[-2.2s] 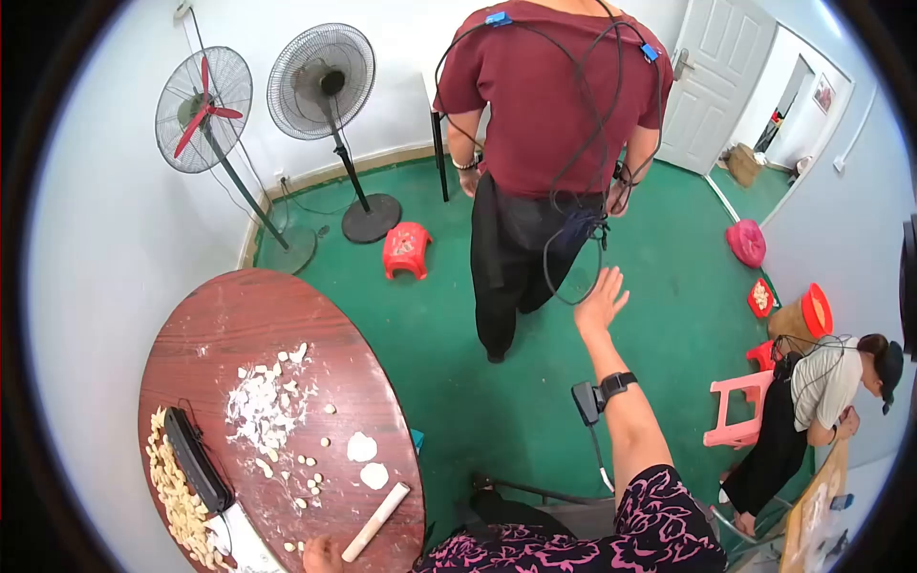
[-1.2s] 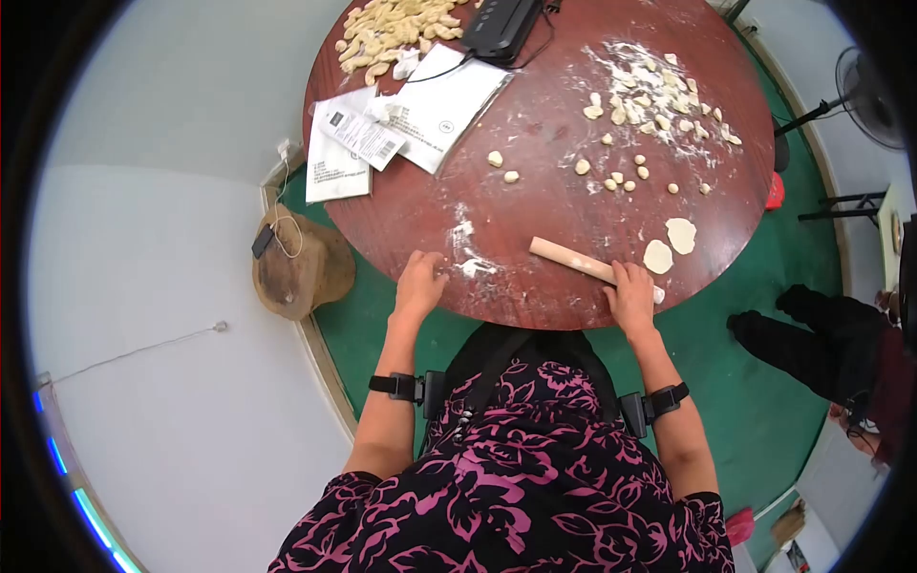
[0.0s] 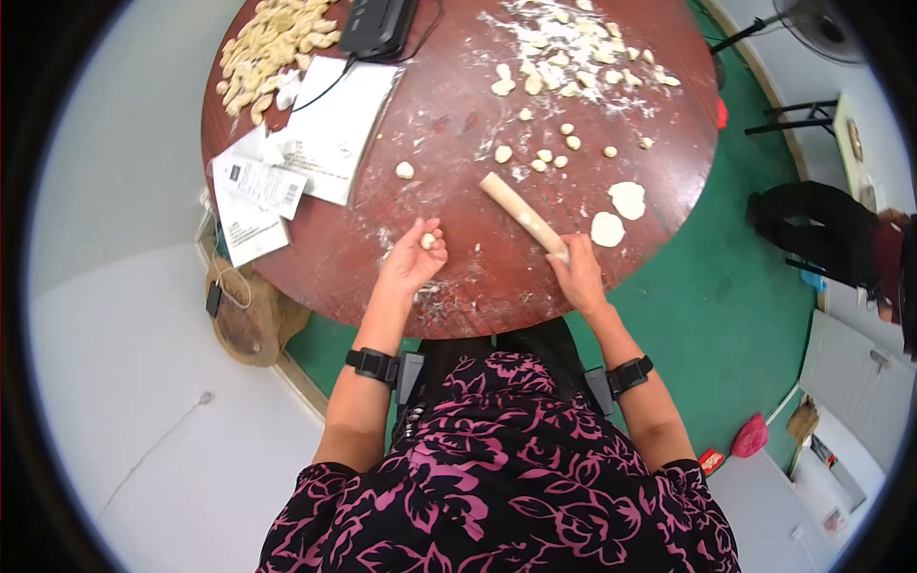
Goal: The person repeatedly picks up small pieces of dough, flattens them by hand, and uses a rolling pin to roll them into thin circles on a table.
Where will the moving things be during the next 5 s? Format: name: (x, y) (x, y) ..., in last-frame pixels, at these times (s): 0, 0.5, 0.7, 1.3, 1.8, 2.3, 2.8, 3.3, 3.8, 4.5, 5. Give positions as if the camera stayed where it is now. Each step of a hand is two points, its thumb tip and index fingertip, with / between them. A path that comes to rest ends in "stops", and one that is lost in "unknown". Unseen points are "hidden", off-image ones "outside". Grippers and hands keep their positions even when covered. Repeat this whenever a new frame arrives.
small piece of dough: (428, 241) (405, 262) (409, 261) (421, 257) (425, 261) (430, 264) (465, 254) (465, 254) (466, 262) (476, 258) (471, 256)
left hand: (423, 221)/(434, 222) (384, 231)/(395, 258) (370, 240)/(381, 270) (415, 244)/(428, 236) (368, 230)/(392, 266) (430, 241)/(447, 239) (467, 247)/(473, 237) (467, 254)/(472, 238) (475, 267)/(477, 248) (470, 249)/(478, 247) (469, 261)/(469, 250)

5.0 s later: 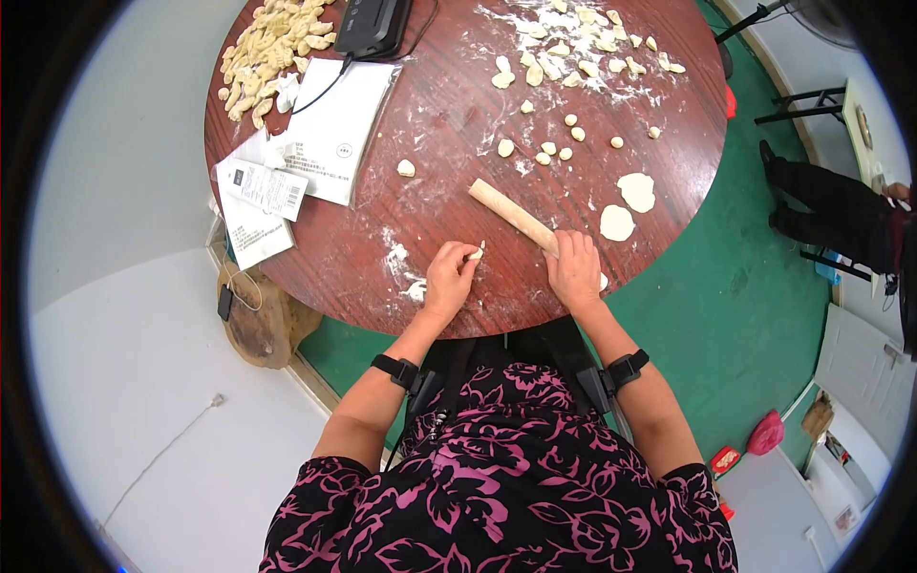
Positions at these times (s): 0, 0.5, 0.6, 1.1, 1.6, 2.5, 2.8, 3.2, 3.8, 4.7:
wooden rolling pin: (539, 232) (534, 236) (517, 245) (494, 262) (497, 261) (522, 233) (540, 241) (504, 271) (506, 263) (535, 232)
small piece of dough: (476, 254) (477, 254) (475, 252) (475, 252) (475, 252) (479, 250) (493, 267) (489, 258) stops
left hand: (474, 259)/(474, 248) (474, 263)/(469, 247) (454, 267)/(448, 252) (447, 245)/(435, 211) (451, 232)/(432, 199) (480, 267)/(472, 239) (485, 269)/(493, 251) (433, 252)/(412, 224) (463, 247)/(444, 213) (442, 254)/(426, 240)
right hand: (549, 254)/(558, 232) (544, 260)/(550, 236) (533, 267)/(538, 242) (512, 273)/(504, 243) (501, 270)/(512, 228) (531, 264)/(547, 246) (549, 274)/(564, 260) (520, 284)/(520, 257) (512, 265)/(522, 223) (540, 264)/(556, 245)

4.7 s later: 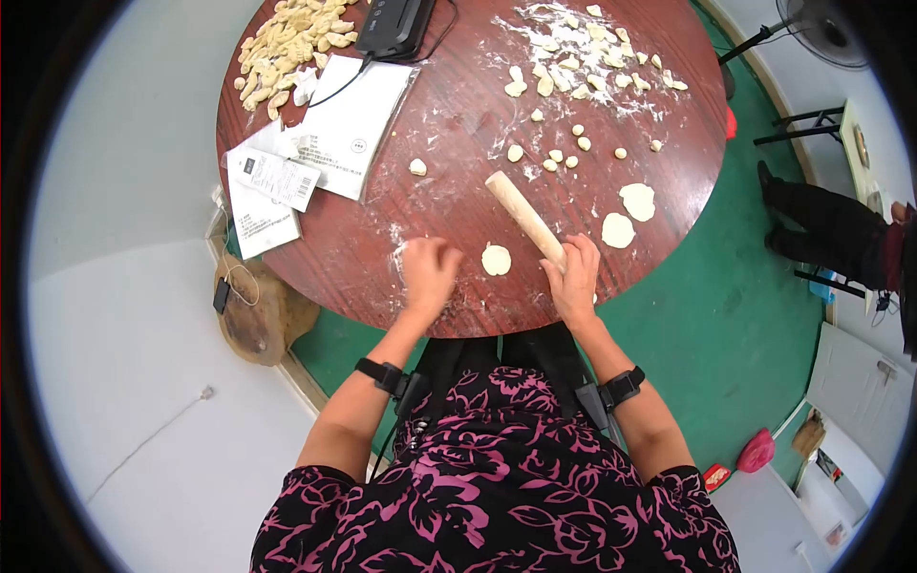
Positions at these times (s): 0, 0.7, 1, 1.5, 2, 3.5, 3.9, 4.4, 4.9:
wooden rolling pin: (540, 235) (542, 256) (510, 272) (514, 256) (509, 276) (560, 254) (532, 258) (512, 264) (502, 274)
left hand: (449, 252)/(434, 238) (488, 254)/(481, 255) (437, 270)/(425, 262) (492, 204)/(484, 169) (489, 222)/(479, 184) (491, 253)/(490, 243) (470, 262)/(465, 257) (438, 224)/(417, 199) (414, 216)/(396, 194)
right hand: (543, 266)/(560, 248) (545, 279)/(562, 262) (516, 286)/(526, 257) (516, 268)/(544, 227) (505, 298)/(527, 249) (562, 280)/(581, 266) (535, 280)/(551, 261) (504, 288)/(526, 244) (498, 301)/(518, 256)

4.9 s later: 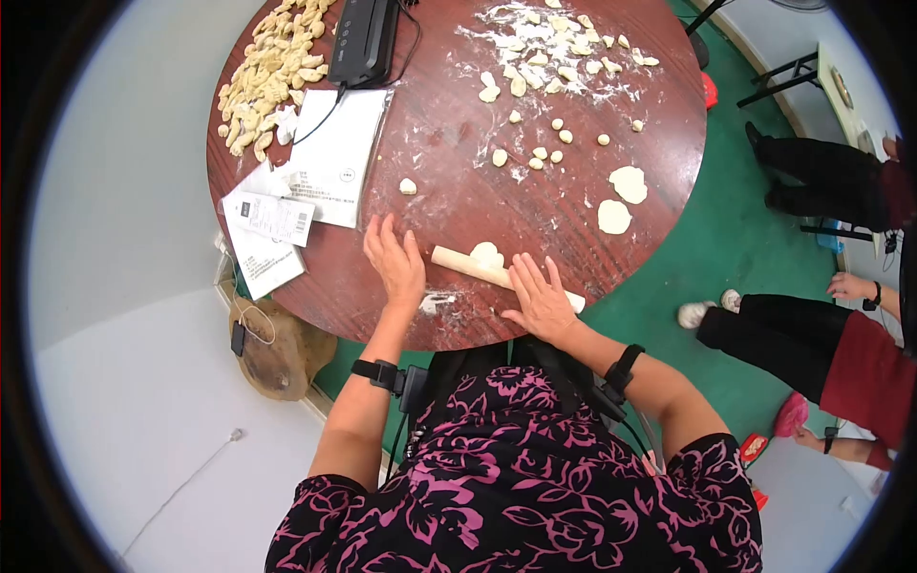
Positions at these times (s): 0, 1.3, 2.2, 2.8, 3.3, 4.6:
wooden rolling pin: (506, 278) (558, 247) (513, 268) (538, 245) (565, 257) (508, 276)
small piece of dough: (487, 256) (510, 259) (494, 250) (495, 250) (483, 252) (485, 263)
left hand: (410, 235)/(389, 216) (495, 256)/(490, 254) (437, 252)/(430, 249) (481, 240)/(472, 234) (480, 244)/(469, 237) (473, 273)/(470, 267)
right hand: (506, 305)/(518, 258) (562, 276)/(578, 260) (512, 294)/(525, 251) (540, 263)/(553, 239) (569, 277)/(582, 262) (502, 300)/(514, 255)

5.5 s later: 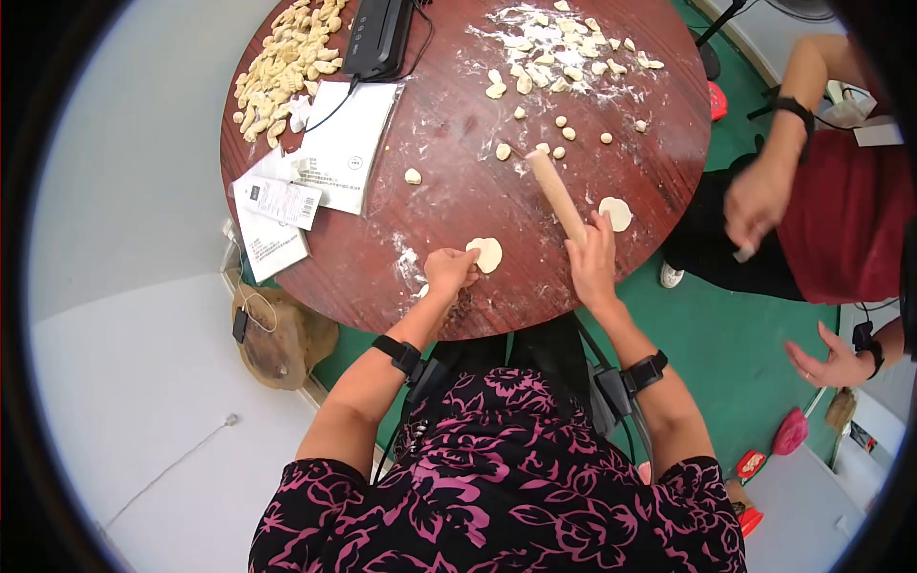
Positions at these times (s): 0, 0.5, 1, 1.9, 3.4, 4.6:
wooden rolling pin: (566, 212) (571, 231) (576, 249) (547, 248) (510, 274) (555, 234)
small piece of dough: (484, 255) (508, 249) (513, 261) (492, 248) stops
left hand: (478, 251)/(474, 260) (489, 238)/(486, 246) (512, 249)/(511, 241) (490, 291)/(491, 259) (422, 245)/(423, 238) (478, 239)/(472, 237)

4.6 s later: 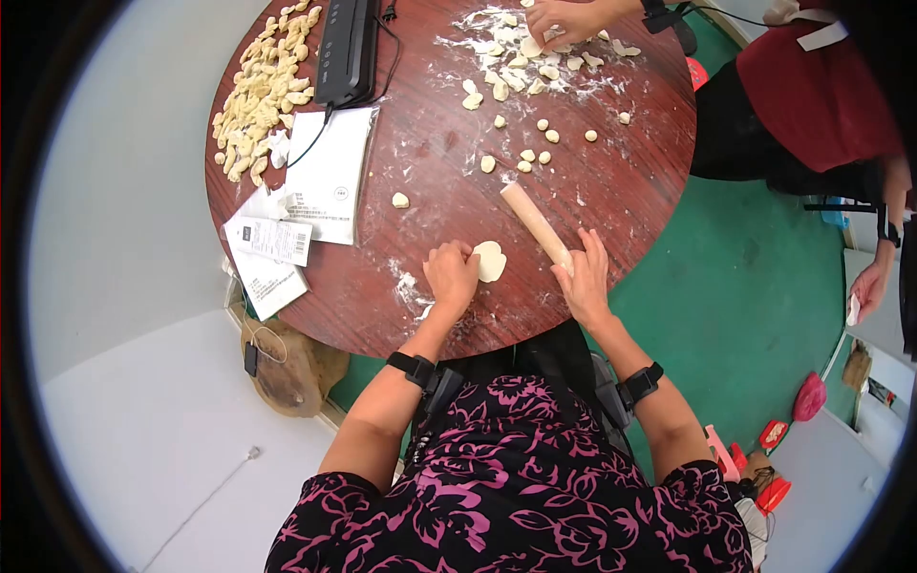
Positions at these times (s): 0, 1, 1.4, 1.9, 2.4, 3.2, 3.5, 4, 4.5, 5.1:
wooden rolling pin: (550, 242) (512, 271) (509, 274) (507, 280) (505, 277) (506, 273) (555, 233) (586, 253) (636, 266) (557, 265)
small piece of dough: (489, 261) (482, 272) (483, 271) (482, 268) (482, 270) (482, 273) (487, 269) (489, 269) (595, 208) (594, 188)
left hand: (473, 255)/(467, 254) (469, 274)/(464, 273) (467, 274)/(466, 273) (461, 276)/(464, 274) (416, 280)/(416, 275) (457, 259)/(448, 253) (472, 261)/(463, 259) (475, 260)/(470, 259) (585, 198)/(582, 193) (412, 206)/(399, 193)
right hand: (554, 269)/(570, 255) (509, 286)/(522, 249) (507, 288)/(524, 243) (506, 299)/(521, 255) (508, 298)/(527, 251) (519, 296)/(532, 261) (567, 265)/(584, 250) (594, 290)/(610, 277) (628, 306)/(643, 298) (580, 300)/(594, 279)

